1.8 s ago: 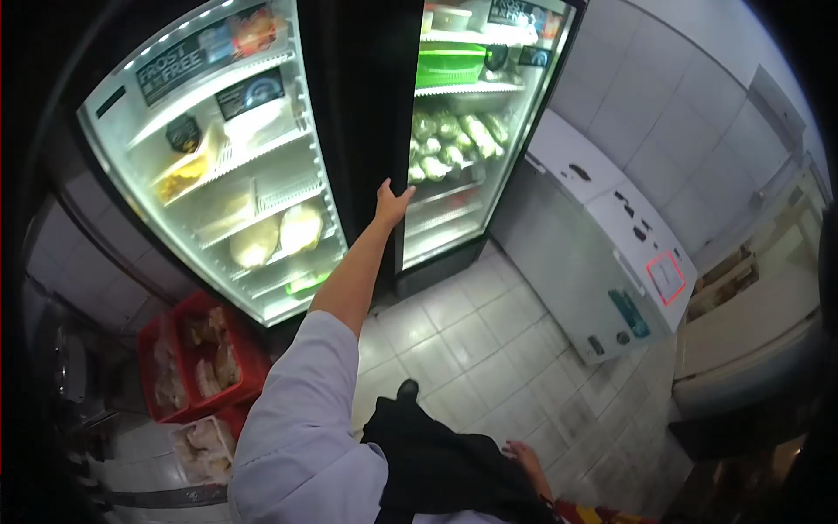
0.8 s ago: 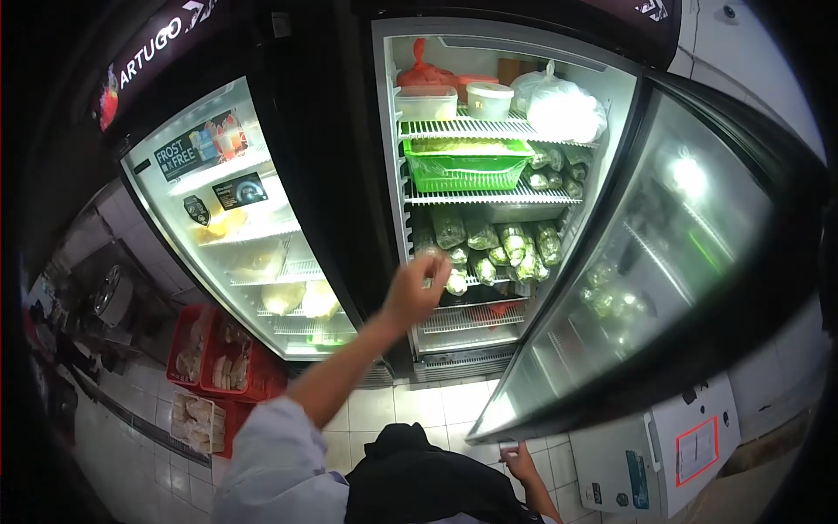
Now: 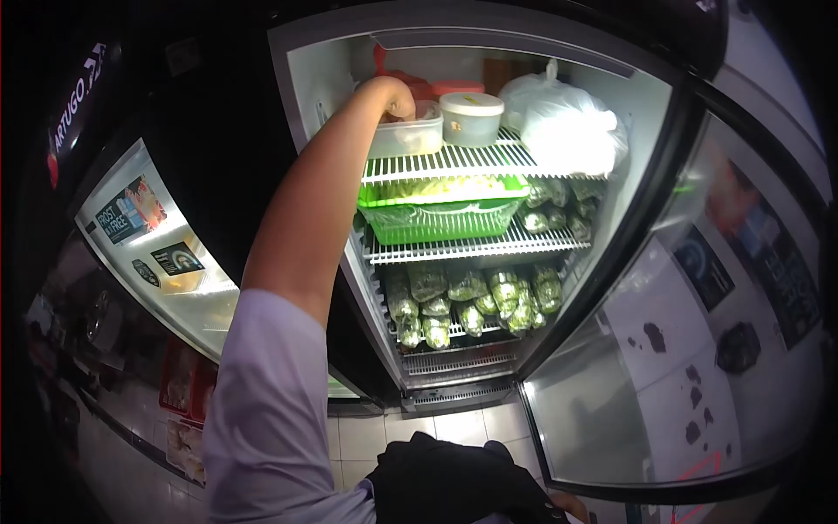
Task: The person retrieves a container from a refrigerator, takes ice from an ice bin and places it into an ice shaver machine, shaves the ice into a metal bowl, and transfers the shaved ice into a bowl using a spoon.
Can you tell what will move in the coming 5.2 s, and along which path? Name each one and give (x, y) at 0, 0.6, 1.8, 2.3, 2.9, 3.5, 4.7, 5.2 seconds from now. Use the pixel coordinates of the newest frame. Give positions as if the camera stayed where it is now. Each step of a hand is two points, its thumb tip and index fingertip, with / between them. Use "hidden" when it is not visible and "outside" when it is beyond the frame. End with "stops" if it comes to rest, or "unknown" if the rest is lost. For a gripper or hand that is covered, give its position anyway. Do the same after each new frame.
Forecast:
round tub with pink lid and yellow label: (458, 88) (458, 88) hidden hidden hidden (471, 79) (556, 318) outside
round tub with white lid: (470, 119) (470, 119) (470, 119) (468, 114) (485, 125) (480, 129) (510, 375) hidden
left hand: (412, 129)/(408, 115) (436, 90)/(431, 89) (454, 97)/(436, 81) (455, 115)/(449, 96) (489, 134)/(464, 122) (503, 127)/(436, 98) (542, 414)/(518, 351) outside
right hand: (546, 491)/(549, 490) (484, 89)/(488, 87) unknown

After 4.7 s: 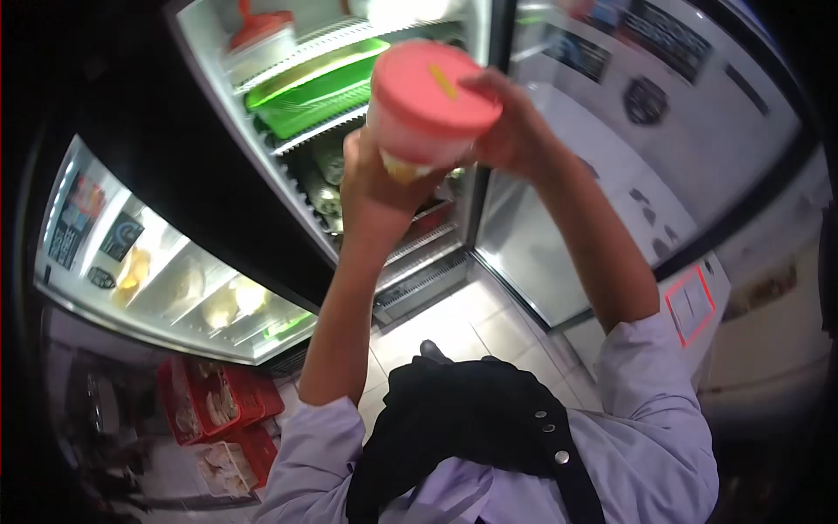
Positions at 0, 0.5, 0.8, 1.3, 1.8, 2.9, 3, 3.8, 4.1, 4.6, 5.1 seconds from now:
glass refrigerator door: (628, 157) (628, 157) (582, 158) (591, 170) (611, 194) (278, 475) (278, 475) hidden hidden hidden hidden
round tub with pink lid and yellow label: (429, 102) (672, 362) (708, 326) (705, 322) (660, 389) outside outside hidden hidden hidden hidden
left hand: (447, 170)/(391, 114) (630, 377)/(641, 324) (671, 339)/(664, 287) (670, 334)/(654, 295) (621, 394)/(617, 338) outside outside unknown
right hand: (466, 72)/(435, 73) (678, 348)/(670, 319) (710, 305)/(702, 274) (704, 294)/(690, 262) (656, 365)/(655, 310) outside outside unknown

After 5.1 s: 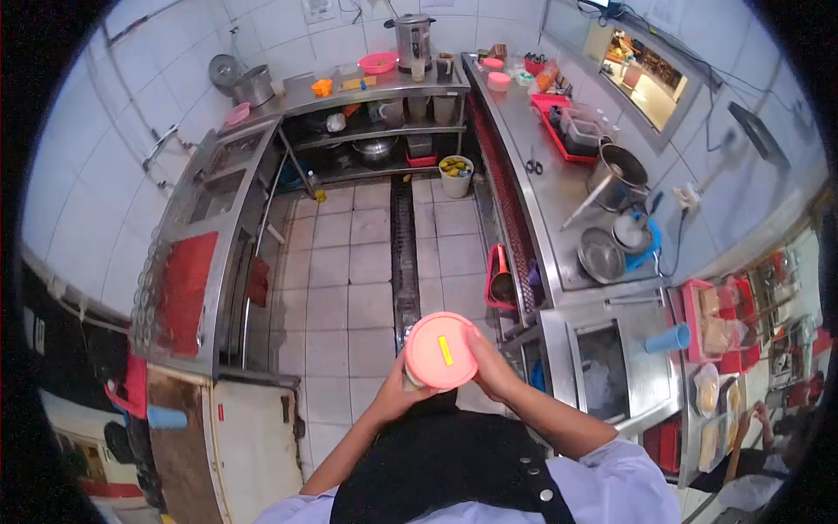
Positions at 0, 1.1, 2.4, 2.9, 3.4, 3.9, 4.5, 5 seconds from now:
round tub with pink lid and yellow label: (443, 350) (528, 121) (527, 110) stops
round tub with white lid: (414, 377) (512, 96) (521, 95) stops
left hand: (437, 387)/(416, 343) (509, 91)/(502, 90) (420, 123)/(422, 126) (341, 263)/(342, 271) (372, 227)/(380, 234) (360, 207)/(366, 214) (364, 202)/(369, 208) (353, 217)/(355, 224)
right hand: (471, 325)/(450, 320) (528, 111)/(532, 117) (462, 97)/(464, 99) (345, 132)/(346, 129) (354, 120)/(356, 114) (353, 112)/(357, 114) (356, 107)/(353, 109) (357, 116)/(353, 117)

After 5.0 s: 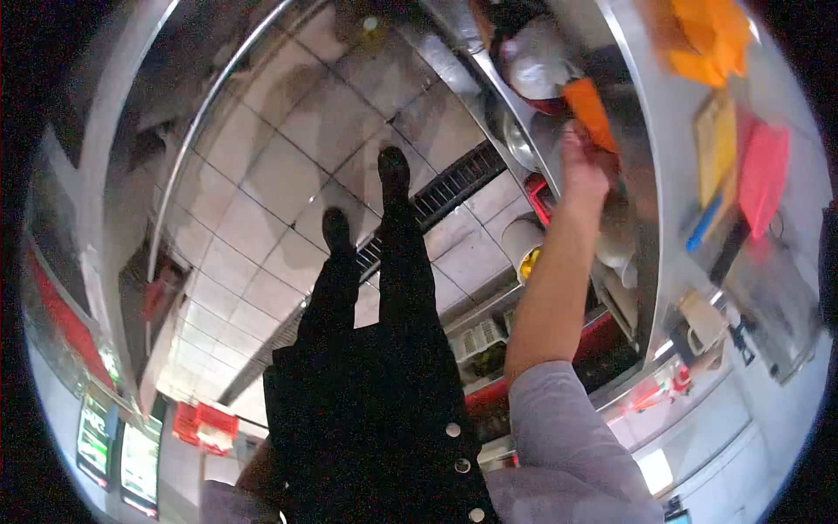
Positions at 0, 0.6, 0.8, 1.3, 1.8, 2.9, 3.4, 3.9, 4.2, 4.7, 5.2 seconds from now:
orange bowl with white inside: (591, 115) (439, 435) (419, 508) (475, 497) (457, 482) (478, 472) stops
black-handled scissors: hidden hidden hidden (497, 466) (497, 466) (522, 458) (522, 444) stops
ice shaver press lid with dark blue handle: hidden hidden hidden (437, 506) (437, 506) (437, 506) (438, 514) (455, 507) (459, 506) (453, 514) (453, 514)
metal ice scoop: hidden hidden hidden hidden hidden hidden hidden (368, 436) (374, 431) (373, 462) (359, 458)
left hand: (320, 370)/(320, 362) (323, 394)/(321, 359) (425, 477)/(417, 461) (485, 487)/(484, 478) (471, 479)/(478, 474) (494, 483)/(495, 482) outside (459, 521)/(464, 511) (459, 516)/(470, 503) (467, 490)/(462, 483) (473, 485)/(465, 475)
right hand: (608, 127)/(603, 114) (521, 392)/(495, 393) (462, 509)/(456, 502) (412, 490)/(414, 489) (441, 478)/(443, 473) (417, 499)/(411, 495) (392, 488)/(387, 483) (371, 438)/(367, 436) (374, 431)/(368, 429) (374, 464)/(373, 460) (357, 466)/(355, 463)

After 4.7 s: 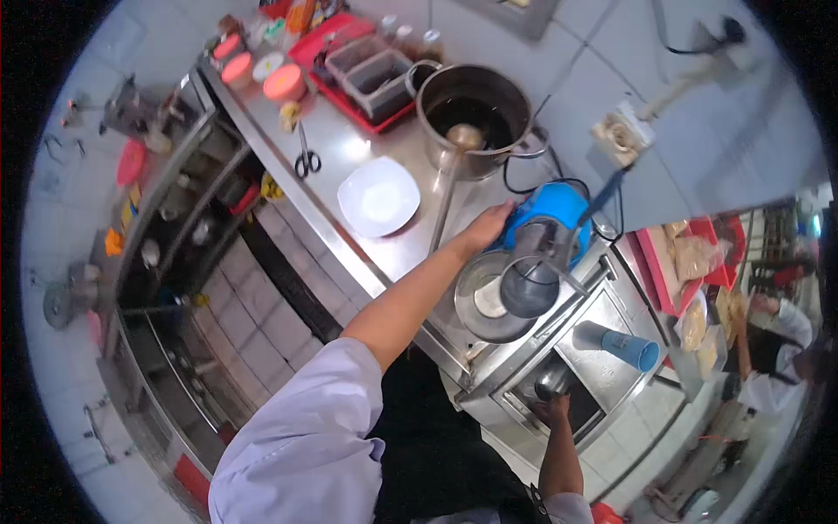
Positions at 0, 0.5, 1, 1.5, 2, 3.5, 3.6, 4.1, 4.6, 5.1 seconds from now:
metal ice scoop: (551, 381) (556, 399) hidden hidden hidden (531, 386) (519, 369) (518, 335) (514, 341) (513, 353)
scoopful of ice cubes: hidden hidden hidden (513, 368) (514, 372) (539, 373) (528, 356) (531, 317) (526, 310) (538, 288)
left hand: (511, 196)/(521, 209) (523, 181)/(521, 202) (442, 244)/(450, 246) (434, 356)/(430, 367) (426, 361)/(423, 371) (505, 395)/(542, 351) (502, 397)/(546, 355) (530, 302)/(553, 282) (523, 307)/(550, 289) (525, 321)/(547, 321)
right hand: (548, 382)/(552, 378) (569, 409)/(570, 408) (563, 376)/(566, 372) (554, 363)/(564, 359) (544, 372)/(546, 366) (549, 408)/(550, 384) (537, 395)/(539, 368) (530, 361)/(524, 344) (532, 370)/(535, 347) (525, 385)/(534, 357)

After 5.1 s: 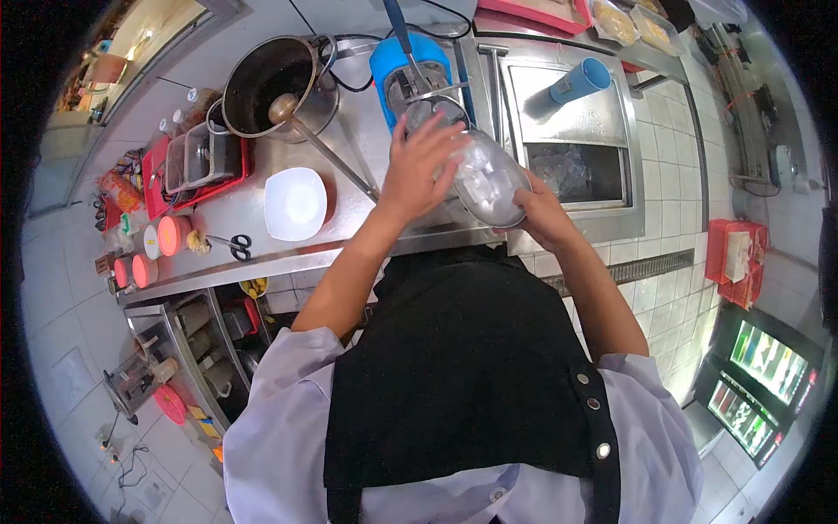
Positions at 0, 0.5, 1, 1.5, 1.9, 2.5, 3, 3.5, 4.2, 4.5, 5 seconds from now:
ice shaver press lid with dark blue handle: (416, 65) (416, 65) (416, 65) (411, 84) (407, 98) (420, 103) (421, 116) (422, 86) stops
metal ice scoop: (488, 181) (579, 199) (544, 180) stops
shallow metal bowl: (433, 167) (433, 167) (433, 167) (442, 157) (414, 206) (374, 377) (340, 370) (434, 182) (443, 176) (440, 187) (439, 194)
left hand: (454, 153)/(466, 134) (442, 143)/(433, 117) (365, 104)/(346, 98) (412, 183)/(400, 178) (384, 236)/(379, 226) (378, 402)/(370, 402) (356, 401)/(330, 395) (415, 215)/(390, 202) (429, 213)/(399, 196) (426, 223)/(398, 204) (416, 226)/(396, 199)
right hand: (516, 193)/(502, 166) (594, 203)/(593, 189) (553, 157)/(543, 164) outside/(370, 2) outside/(383, 15) (358, 3)/(372, 20) (371, 14)/(387, 33) outside/(367, 7) (373, 34)/(383, 23) (430, 48)/(436, 21) (473, 238)/(469, 215)

